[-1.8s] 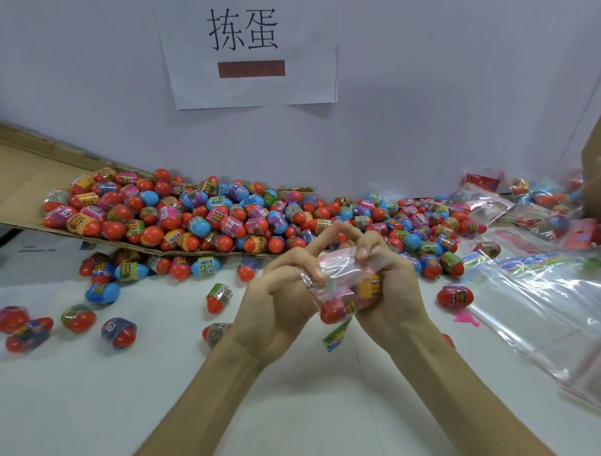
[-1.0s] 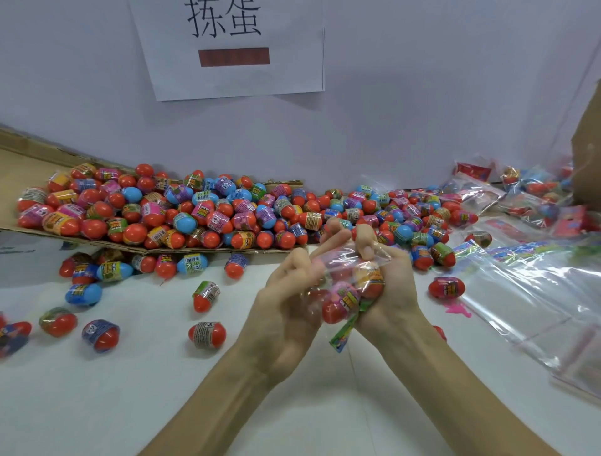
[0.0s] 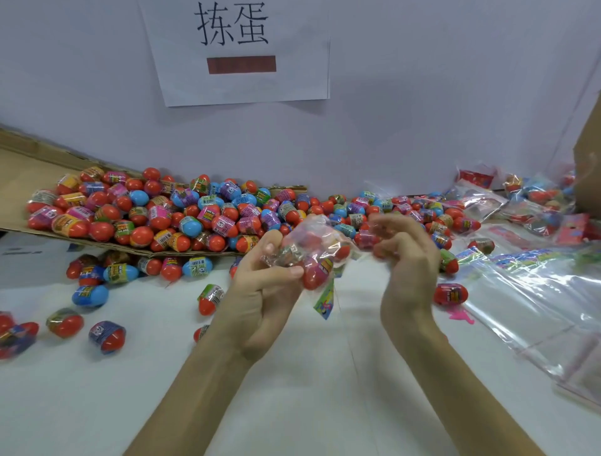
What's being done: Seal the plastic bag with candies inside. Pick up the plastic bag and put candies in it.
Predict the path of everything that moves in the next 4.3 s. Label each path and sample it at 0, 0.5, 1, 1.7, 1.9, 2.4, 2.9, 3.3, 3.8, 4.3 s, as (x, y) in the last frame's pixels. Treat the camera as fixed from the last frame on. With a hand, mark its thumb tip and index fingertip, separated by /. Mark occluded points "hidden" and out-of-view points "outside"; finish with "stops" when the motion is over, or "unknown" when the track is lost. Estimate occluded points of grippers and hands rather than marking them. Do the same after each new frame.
clear bag of red candy eggs: (313, 256) (293, 259) (295, 260) (317, 248) (320, 256) (577, 76) hidden hidden hidden hidden
candy bag with red header: (545, 221) (545, 221) (545, 221) (545, 221) (545, 221) (545, 221) (545, 221) (528, 219) (482, 242) (561, 194)
left hand: (316, 284)/(287, 251) (286, 276)/(265, 247) (279, 274)/(271, 244) (300, 254)/(312, 241) (303, 260)/(315, 249) (289, 251)/(303, 243) (300, 267)/(317, 261) (297, 267)/(315, 268) stops
right hand: (379, 244)/(365, 223) (290, 288)/(281, 256) (320, 243)/(309, 250) (346, 228)/(331, 223) (341, 236)/(334, 223) (499, 144)/(503, 144) (483, 213)/(475, 207) (536, 225)/(531, 214) (490, 210)/(468, 215) (439, 226)/(423, 225)

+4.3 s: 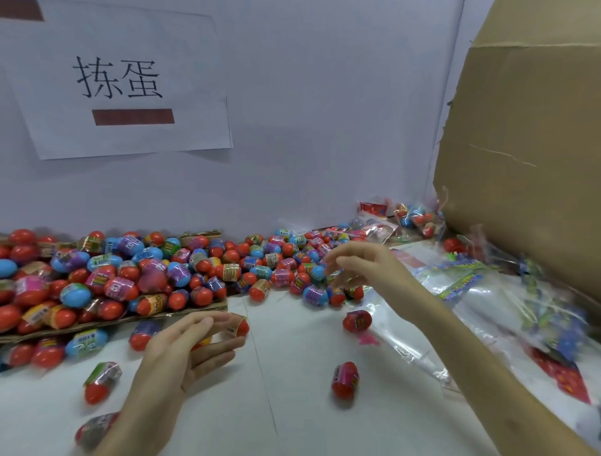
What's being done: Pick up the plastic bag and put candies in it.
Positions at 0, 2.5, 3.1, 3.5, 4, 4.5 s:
clear plastic bag with colorful header: hidden hidden (353, 271) (253, 293) (235, 299) (226, 291)
empty clear bag with colorful header: hidden hidden (388, 316) (271, 420) (257, 414) (257, 414)
red candy egg with pink wrapper: (345, 380) hidden hidden (317, 308) (293, 335) (287, 329)

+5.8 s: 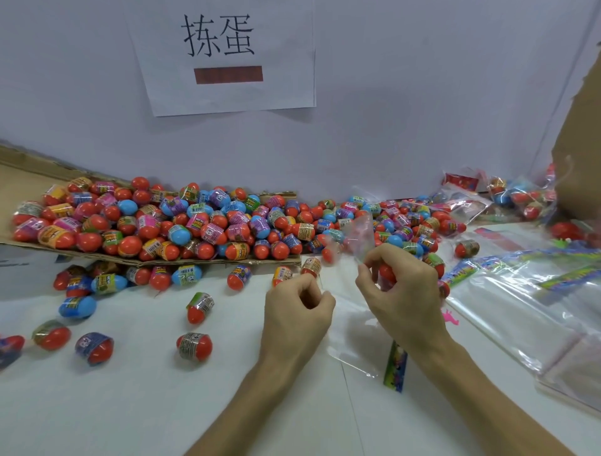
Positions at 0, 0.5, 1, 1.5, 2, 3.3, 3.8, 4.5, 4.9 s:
clear plastic bag with colorful header: (345, 259) (331, 278) (330, 276) (316, 280) (298, 267) (296, 261) (295, 259) (274, 258) (272, 265)
red candy egg with pink wrapper: (386, 275) (355, 301) (349, 283) (362, 279) (321, 297) (308, 265) (303, 248) (292, 247) (274, 245)
left hand: (325, 294)/(317, 310) (292, 241)/(323, 269) (313, 248)/(341, 269) (315, 279)/(330, 270) (296, 272)/(320, 272) (307, 272)/(320, 252) (317, 274)/(321, 250) (281, 252)/(299, 250) (268, 250)/(282, 248)
right hand: (357, 268)/(361, 268) (332, 289)/(327, 292) (332, 299)/(325, 301) (339, 281)/(335, 269) (306, 310)/(314, 282) (324, 303)/(306, 278) (319, 305)/(304, 264) (326, 317)/(292, 286) (408, 264)/(408, 261)

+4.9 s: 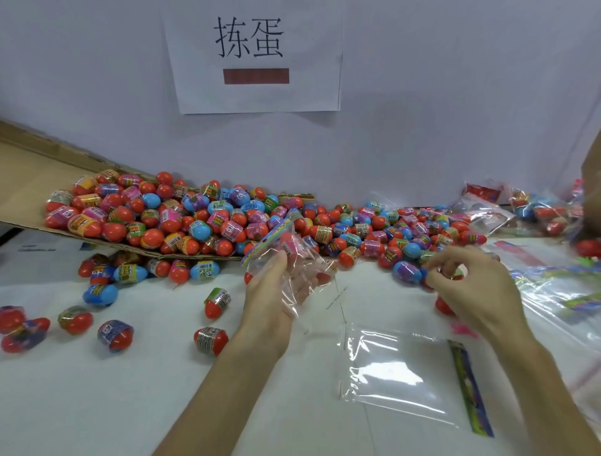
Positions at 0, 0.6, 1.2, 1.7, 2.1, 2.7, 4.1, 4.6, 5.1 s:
clear plastic bag with colorful header: (289, 265) (293, 271) (298, 264) (301, 263) (300, 261) (291, 262) (306, 267) (302, 269) (295, 268)
red candy egg with pink wrapper: (292, 245) (286, 248) (292, 248) (295, 247) (301, 245) (287, 243) (306, 247) (303, 249) (295, 252)
red candy egg with magenta wrapper: (445, 304) (400, 261) (345, 281) (315, 271) (295, 259) (275, 258) (291, 261) (284, 262) (276, 262)
blue candy egg with purple wrapper: (408, 273) (408, 273) (408, 273) (408, 273) (408, 273) hidden (325, 277) (307, 281) (301, 279)
red candy egg with blue wrapper: (430, 275) (430, 275) (430, 275) (430, 275) (430, 275) (430, 275) (430, 275) (426, 273) (375, 264)
left hand: (287, 251)/(300, 249) (281, 251)/(298, 249) (291, 254)/(320, 254) (303, 251)/(332, 263) (316, 259)/(337, 263) (302, 254)/(318, 255) (315, 256)/(340, 264) (312, 261)/(329, 262) (303, 259)/(319, 258)
right hand: (427, 273)/(427, 270) (383, 277)/(384, 256) (340, 295)/(356, 279) (343, 306)/(323, 268) (341, 315)/(317, 272) (383, 281)/(364, 262) (360, 295)/(339, 274) (410, 269)/(402, 249) (375, 276)/(381, 254)

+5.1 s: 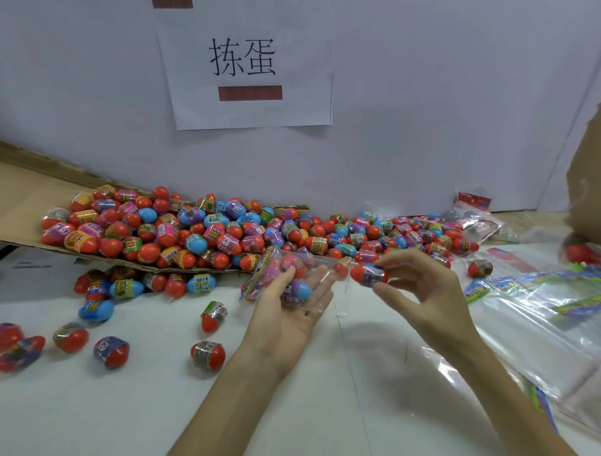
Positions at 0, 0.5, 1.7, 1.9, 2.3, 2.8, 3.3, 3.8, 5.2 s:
clear plastic bag with colorful header: (291, 279) (317, 289) (301, 285) (298, 281) (307, 275) (358, 276) (359, 305) (352, 308) (333, 316)
red candy egg with pink wrapper: (291, 263) (320, 272) (298, 265) (289, 265) (293, 261) (337, 270) (340, 330) (335, 334) (313, 334)
red candy egg with magenta wrapper: (271, 275) (301, 281) (283, 282) (279, 282) (286, 279) (354, 293) (369, 327) (364, 333) (343, 340)
blue candy egg with purple wrapper: (297, 291) (326, 302) (311, 300) (306, 295) (316, 288) (386, 278) (372, 295) (369, 303) (349, 311)
red candy egg with blue wrapper: (369, 275) (349, 290) (328, 285) (319, 276) (326, 266) (368, 255) (343, 290) (337, 293) (321, 305)
left hand: (299, 270)/(314, 269) (329, 280)/(348, 285) (317, 276)/(330, 276) (309, 273)/(319, 269) (315, 268)/(335, 265) (305, 251)/(342, 254) (365, 299)/(361, 282) (360, 302)/(348, 285) (303, 268)/(322, 261)
right hand: (370, 287)/(375, 265) (348, 300)/(362, 290) (359, 288)/(352, 266) (348, 293)/(368, 258) (335, 302)/(330, 314) (413, 270)/(410, 282) (383, 272)/(375, 278) (364, 298)/(371, 293) (362, 283)/(355, 287)

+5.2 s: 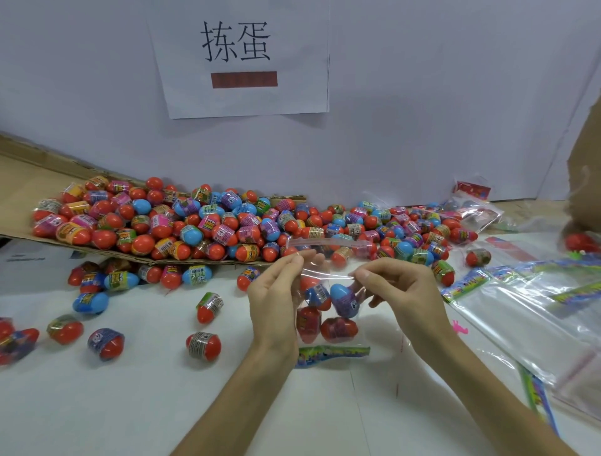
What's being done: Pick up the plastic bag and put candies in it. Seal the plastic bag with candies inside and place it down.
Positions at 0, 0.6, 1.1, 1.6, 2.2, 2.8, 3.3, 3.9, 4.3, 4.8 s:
clear plastic bag with colorful header: (329, 306) (340, 326) (351, 344) (354, 350) (352, 350) (354, 350) (325, 317) (303, 302) (302, 300) (297, 287)
red candy egg with pink wrapper: (308, 323) (326, 346) (338, 359) (341, 363) hidden hidden (309, 330) (284, 319) (285, 318) (282, 303)
red candy egg with magenta wrapper: (339, 329) (356, 356) (360, 372) (359, 377) (357, 376) (357, 375) (335, 339) (311, 322) (309, 319) (306, 306)
blue candy egg with purple wrapper: (344, 300) (357, 324) (370, 342) (370, 347) (368, 348) (369, 346) (342, 309) (314, 293) (313, 291) (311, 278)
red candy egg with blue wrapper: (316, 294) (338, 312) (353, 328) (355, 333) (354, 333) (356, 329) (321, 300) (291, 287) (291, 286) (289, 274)
thin adhesive backing strip: hidden hidden hidden hidden hidden hidden (388, 253) (391, 254) (429, 263) hidden
left hand: (298, 258)/(317, 251) (328, 270)/(340, 268) (345, 285)/(359, 275) (351, 291)/(365, 283) (346, 290)/(362, 284) (351, 288)/(362, 277) (306, 261)/(319, 258) (273, 254)/(285, 248) (272, 251)/(283, 244) (266, 239)/(281, 239)
right hand: (358, 272)/(350, 276) (346, 282)/(343, 273) (349, 279)/(348, 266) (357, 273)/(355, 277) (354, 280)/(351, 275) (362, 270)/(363, 274) (420, 240)/(414, 244) (395, 228)/(388, 233) (441, 247)/(460, 269) (326, 257)/(323, 262)

